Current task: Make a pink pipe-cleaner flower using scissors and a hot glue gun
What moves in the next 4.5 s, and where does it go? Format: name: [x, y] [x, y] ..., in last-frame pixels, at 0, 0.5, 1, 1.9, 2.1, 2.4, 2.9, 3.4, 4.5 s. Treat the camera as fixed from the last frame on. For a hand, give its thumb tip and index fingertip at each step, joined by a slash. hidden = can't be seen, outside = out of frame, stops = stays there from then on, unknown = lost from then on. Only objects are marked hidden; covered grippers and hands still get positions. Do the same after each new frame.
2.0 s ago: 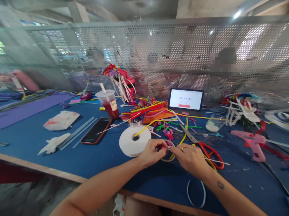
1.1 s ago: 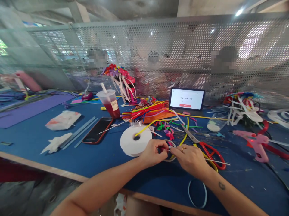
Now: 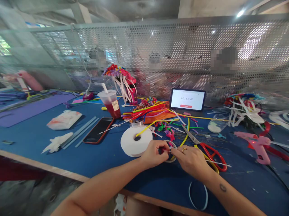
left hand: [167, 154]/[169, 156] [167, 154]/[169, 156] [167, 154]/[169, 156] [167, 153]/[169, 155] [168, 154]/[169, 156] [168, 154]/[169, 155] [170, 150]/[170, 154] [170, 153]/[170, 156] [171, 146]/[171, 149]

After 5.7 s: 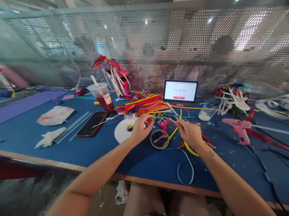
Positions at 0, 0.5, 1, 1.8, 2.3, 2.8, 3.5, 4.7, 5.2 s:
thin white stick: [191, 132] [189, 125] [190, 131] [186, 139] [186, 139] [187, 138] [186, 139] [183, 144] [183, 144]
pink pipe-cleaner flower: hidden hidden [157, 121] [161, 127] [161, 127] [162, 137] [161, 134] stops
left hand: [153, 122]/[155, 117] [164, 126]/[165, 129] [157, 120]/[152, 119] [162, 130]/[159, 130] [161, 129]/[158, 130] [164, 139]/[165, 135] [160, 137]/[161, 135] [156, 134]/[155, 135] [158, 136]/[158, 138]
right hand: [177, 124]/[177, 125] [183, 120]/[182, 122] [177, 124]/[175, 126] [170, 131]/[168, 131] [169, 132]/[167, 132] [170, 130]/[168, 131] [171, 131]/[168, 130] [167, 138]/[160, 132] [163, 139]/[161, 134]

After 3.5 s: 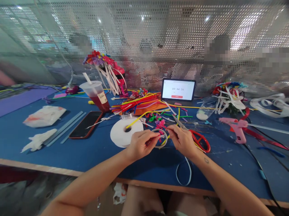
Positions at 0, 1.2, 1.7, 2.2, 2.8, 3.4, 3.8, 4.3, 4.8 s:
pink pipe-cleaner flower: [159, 135] [156, 132] [158, 133] [158, 134] [158, 134] [158, 136] [158, 136] [162, 138] [166, 142]
left hand: [158, 138]/[160, 136] [154, 135]/[153, 137] [156, 138]/[156, 140] [156, 140]/[157, 142] [156, 140]/[156, 143] [156, 141]/[156, 144] [157, 142]/[157, 145] [160, 153]/[157, 142] [162, 142]/[160, 140]
right hand: [169, 131]/[166, 131] [165, 139]/[158, 133] [161, 140]/[159, 134] [164, 139]/[159, 135] [165, 139]/[158, 136] [162, 142]/[157, 137] [163, 141]/[158, 138] [168, 138]/[163, 136] [172, 140]/[165, 137]

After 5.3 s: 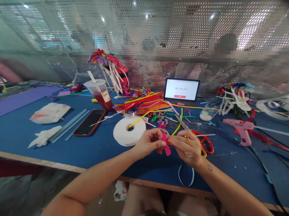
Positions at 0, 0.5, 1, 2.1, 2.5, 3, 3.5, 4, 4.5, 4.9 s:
red and yellow scissors: [192, 132] [192, 132] [192, 132] [190, 133] [192, 122] [198, 115] [214, 117] [184, 133] [188, 130] [177, 142]
thin white stick: [191, 137] [198, 138] [193, 140] [180, 137] [180, 137] [180, 137] [180, 137] [176, 139] [178, 139] [185, 137]
pink pipe-cleaner flower: [166, 143] [166, 137] [163, 131] [157, 127] [157, 128] [157, 131] [157, 128] [161, 139] [160, 138] [152, 129]
left hand: [168, 143]/[161, 140] [166, 137]/[161, 137] [160, 135]/[162, 134] [158, 126]/[159, 124] [158, 128]/[162, 126] [159, 130]/[163, 129] [158, 128]/[158, 129] [164, 140]/[168, 135] [167, 138]/[168, 139] [158, 126]/[156, 127]
right hand: [174, 141]/[166, 141] [173, 135]/[167, 134] [168, 134]/[165, 131] [191, 139]/[198, 139] [192, 130]/[199, 128] [195, 121]/[202, 115] [200, 124]/[203, 123] [168, 140]/[178, 139] [174, 142]/[181, 139] [174, 153]/[177, 143]

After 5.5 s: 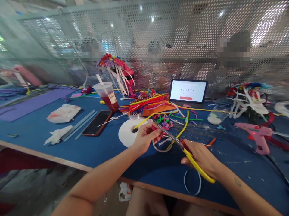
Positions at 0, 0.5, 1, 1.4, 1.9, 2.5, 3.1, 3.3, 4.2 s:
red and yellow scissors: [183, 148] [185, 147] [202, 126] stops
thin white stick: [190, 142] [188, 142] [191, 142] [191, 142] [191, 142] [192, 141] [196, 142] [196, 140] [192, 141]
pink pipe-cleaner flower: [158, 131] [159, 133] [160, 129] [158, 128] [159, 130] [162, 129] [167, 130] [168, 132] [167, 128]
left hand: [163, 130]/[160, 133] [164, 132]/[162, 134] [164, 128]/[164, 128] [161, 126]/[162, 124] [162, 129]/[161, 129] [161, 128]/[162, 128] [160, 136]/[167, 134] [164, 137]/[168, 135] [165, 131]/[163, 130]
right hand: [177, 158]/[186, 154] [178, 151]/[188, 152] [201, 131]/[209, 130] [203, 129]/[207, 125] [200, 127]/[202, 124] [182, 138]/[182, 140] [187, 138]/[186, 139] [189, 138]/[188, 138] [187, 138]/[182, 137]

